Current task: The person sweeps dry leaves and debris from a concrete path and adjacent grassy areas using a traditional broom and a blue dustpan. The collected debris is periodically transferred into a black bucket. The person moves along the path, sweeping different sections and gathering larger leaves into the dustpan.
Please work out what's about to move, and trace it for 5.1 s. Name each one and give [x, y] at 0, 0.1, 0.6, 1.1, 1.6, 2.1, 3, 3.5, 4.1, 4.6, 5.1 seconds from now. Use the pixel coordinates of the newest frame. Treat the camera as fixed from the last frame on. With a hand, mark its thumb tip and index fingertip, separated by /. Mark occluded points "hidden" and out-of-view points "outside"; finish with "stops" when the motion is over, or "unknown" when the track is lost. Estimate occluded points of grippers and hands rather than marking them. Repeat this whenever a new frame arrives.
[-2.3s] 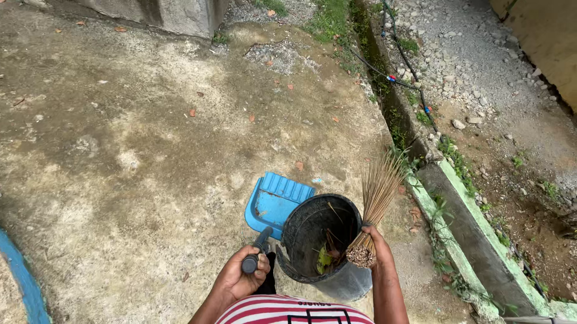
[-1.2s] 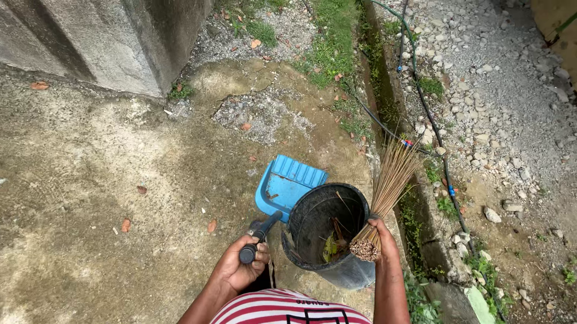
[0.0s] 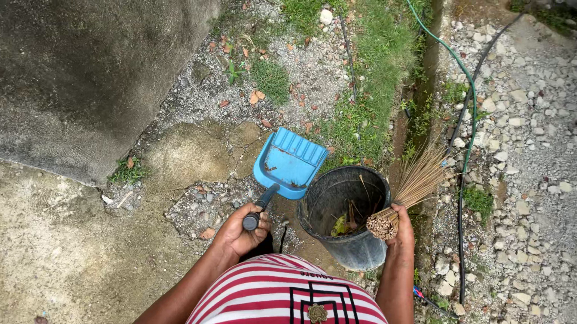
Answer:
blue dustpan: [288, 167] [292, 135] [302, 14] outside outside outside outside [279, 1] [268, 24] [263, 32] [263, 34]
stick broom: [411, 190] [410, 162] [416, 38] outside outside outside outside outside outside outside outside
black bucket: [345, 213] [347, 189] [363, 80] [362, 31] outside outside outside stops
left hand: [258, 207]/[260, 213] [266, 172]/[269, 178] [293, 42]/[295, 46] outside outside outside outside outside/[301, 1] [291, 20]/[292, 19] [286, 23]/[287, 24] [289, 33]/[289, 35]
right hand: [394, 205]/[389, 203] [395, 175]/[391, 173] [410, 54]/[404, 57] outside outside outside outside outside outside outside outside

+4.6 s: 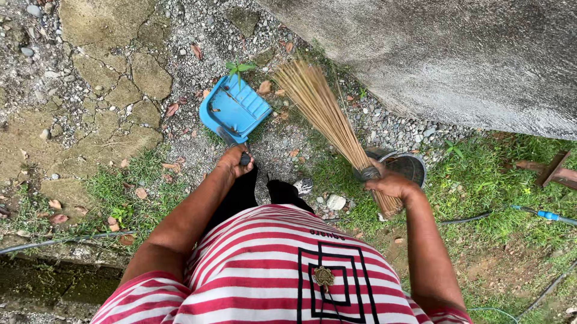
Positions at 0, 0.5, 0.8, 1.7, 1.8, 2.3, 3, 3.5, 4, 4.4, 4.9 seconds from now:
blue dustpan: [234, 112] [231, 111] [230, 120] [211, 166] [209, 168] [192, 179] [151, 190] [148, 184] [147, 186] [149, 185] [165, 172]
stick broom: [334, 131] [310, 147] [307, 123] [300, 180] [327, 179] [266, 198] [217, 190] [186, 121] [188, 153] [212, 186] [231, 192]
left hand: [248, 148]/[248, 150] [230, 151]/[230, 150] [212, 171]/[212, 171] [216, 191]/[216, 192] [213, 193]/[212, 194] [176, 208]/[173, 206] [152, 206]/[155, 206] [147, 212]/[150, 210] [148, 208]/[150, 208] [153, 217]/[154, 217] [159, 211]/[159, 212]
right hand: [363, 188]/[370, 160] [353, 206]/[352, 169] [315, 180]/[328, 150] [330, 235]/[331, 204] [336, 236]/[345, 208] [313, 248]/[308, 210] [275, 223]/[263, 190] [215, 161]/[218, 133] [228, 207]/[232, 169] [258, 228]/[253, 192] [267, 241]/[264, 203]

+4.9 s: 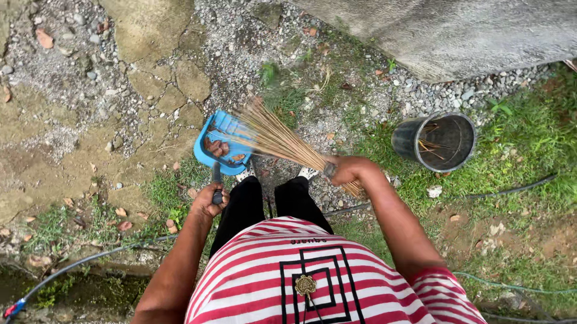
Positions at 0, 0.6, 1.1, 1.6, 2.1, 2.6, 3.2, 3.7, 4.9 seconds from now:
blue dustpan: [224, 146] [302, 135] [327, 139] [328, 136] [320, 140] [297, 163] [287, 165] [265, 176] [237, 197]
stick broom: [291, 147] [415, 155] [428, 135] [412, 170] [373, 188] [358, 209] [347, 204] [363, 159] [315, 163]
left hand: [223, 183]/[222, 185] [262, 182]/[259, 182] [317, 167]/[315, 167] [319, 168]/[318, 168] [309, 175]/[307, 174] [284, 194]/[282, 194] [277, 196]/[275, 196] [244, 219]/[242, 218] [223, 256]/[222, 256]
right hand: [334, 187]/[323, 155] [397, 182]/[402, 173] [434, 189]/[439, 166] [437, 220]/[434, 190] [392, 240]/[395, 214] [368, 249]/[371, 227] [364, 243]/[367, 218] [354, 202]/[363, 181] [344, 209]/[344, 176]

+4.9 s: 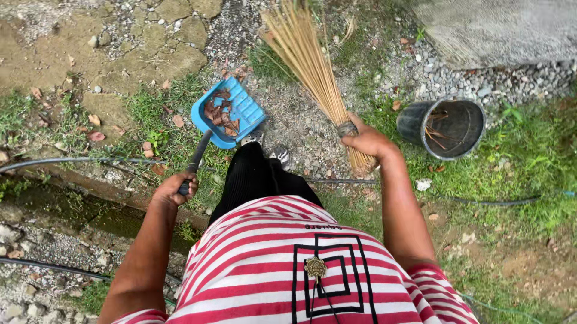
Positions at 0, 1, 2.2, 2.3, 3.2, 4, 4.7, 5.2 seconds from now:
blue dustpan: [225, 115] [197, 159] [162, 200] [162, 200] [170, 178] [192, 171] [312, 125] [344, 101]
stick broom: [321, 85] [267, 160] [172, 146] [157, 144] [275, 172] [264, 213] [390, 197] [419, 161]
left hand: [195, 173]/[195, 174] [201, 210]/[200, 208] [174, 225]/[176, 225] [174, 228]/[175, 227] [163, 237]/[162, 239] [159, 214]/[159, 216] [241, 163]/[241, 164] [313, 118]/[309, 118]
right hand: [340, 143]/[349, 109] [308, 189]/[298, 159] [226, 177]/[211, 143] [200, 181]/[194, 148] [276, 212]/[292, 185] [285, 264]/[290, 233] [374, 241]/[392, 225] [418, 211]/[426, 186]

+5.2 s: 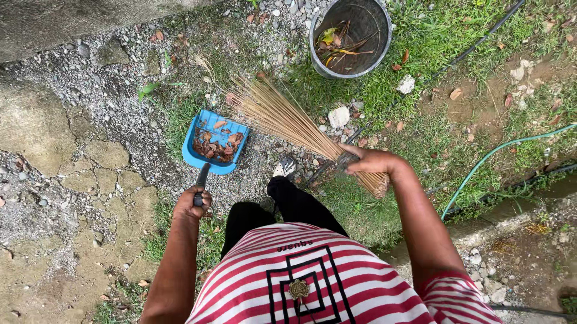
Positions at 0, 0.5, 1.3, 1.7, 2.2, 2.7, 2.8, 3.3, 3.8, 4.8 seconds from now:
blue dustpan: [215, 144] [208, 137] [205, 140] [225, 115] outside [411, 0] outside [444, 71] [384, 154] [371, 137]
stick broom: [303, 131] [261, 129] [234, 174] [281, 163] [388, 139] [417, 168] [420, 173] [420, 216] [437, 210] [413, 152]
left hand: [203, 185]/[203, 184] [205, 168]/[205, 167] [192, 177]/[194, 178] [181, 176]/[182, 179] [254, 133]/[252, 109] [292, 128]/[290, 89] [295, 128]/[293, 88] [322, 152]/[322, 133] [327, 174]/[324, 174] [330, 160]/[328, 159]
right hand: [342, 173]/[336, 139] [286, 174]/[285, 142] [266, 222]/[266, 187] [305, 249]/[316, 203] [351, 231]/[386, 200] [369, 238]/[403, 217] [372, 243]/[406, 222] [383, 248]/[400, 247] [412, 244]/[414, 237] [393, 175]/[386, 173]

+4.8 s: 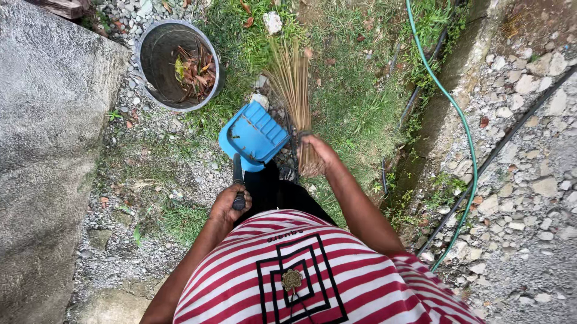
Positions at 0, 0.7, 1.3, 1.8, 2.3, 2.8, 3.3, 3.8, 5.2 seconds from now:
blue dustpan: [252, 138] [264, 90] [303, 86] [330, 62] [325, 64] [322, 67] [337, 55] [342, 63] [338, 99]
stick broom: [298, 106] [342, 81] [365, 84] [434, 25] [436, 12] [407, 10] outside outside [388, 25]
left hand: [243, 188]/[242, 189] [247, 142]/[246, 144] [301, 110]/[301, 112] [327, 87]/[328, 90] [329, 86]/[329, 88] [327, 89]/[328, 91] [348, 89]/[347, 93] [367, 101]/[366, 105] [361, 112]/[361, 113]
right hand: [301, 142]/[300, 140] [346, 143]/[364, 132] [371, 108]/[367, 109] [435, 60]/[436, 52] [451, 52]/[447, 50] [471, 49]/[456, 38] outside outside [436, 33]/[412, 21]

